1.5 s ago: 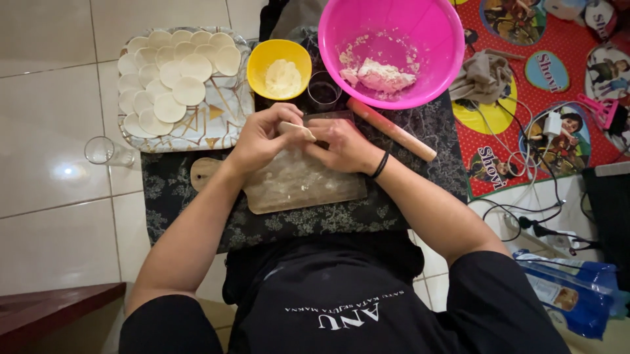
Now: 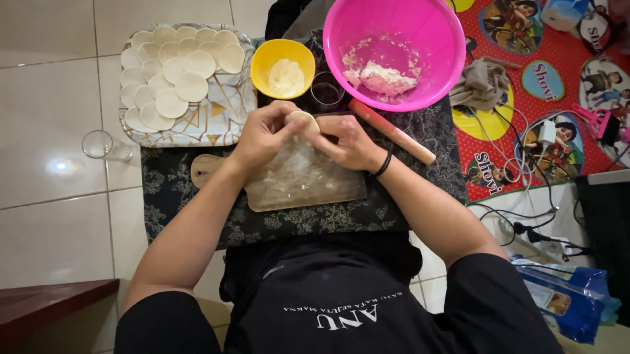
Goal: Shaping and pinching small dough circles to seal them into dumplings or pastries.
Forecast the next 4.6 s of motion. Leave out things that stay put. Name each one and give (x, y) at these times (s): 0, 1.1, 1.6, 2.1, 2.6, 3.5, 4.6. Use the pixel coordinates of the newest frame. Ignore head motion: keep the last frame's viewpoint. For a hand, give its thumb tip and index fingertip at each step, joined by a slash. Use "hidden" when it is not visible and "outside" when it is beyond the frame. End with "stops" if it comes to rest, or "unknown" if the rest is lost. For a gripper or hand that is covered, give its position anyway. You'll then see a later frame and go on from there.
left hand: (307, 123)/(304, 122) (305, 125)/(300, 116) (306, 130)/(302, 115) (303, 129)/(299, 115) (309, 128)/(302, 117) (309, 128)/(300, 121) (309, 128)/(302, 109)
right hand: (306, 136)/(321, 147) (301, 138)/(307, 146) (303, 139)/(313, 147) stops

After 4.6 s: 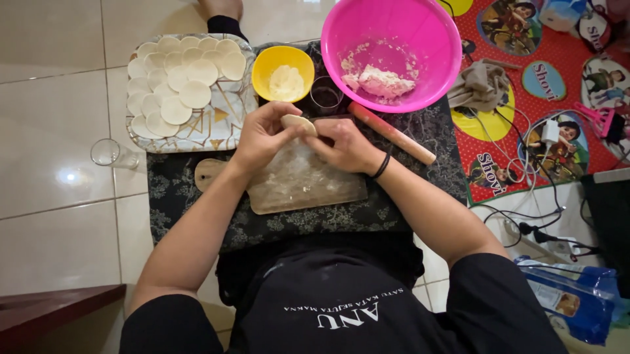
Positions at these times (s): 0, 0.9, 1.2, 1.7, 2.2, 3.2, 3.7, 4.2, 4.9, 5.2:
left hand: (310, 130)/(303, 112) (308, 126)/(303, 117) (309, 130)/(303, 124) (309, 132)/(303, 129) (312, 136)/(306, 128) (312, 139)/(301, 124) (305, 124)/(298, 118) (304, 121)/(298, 116) (309, 128)/(303, 117) (309, 131)/(300, 122)

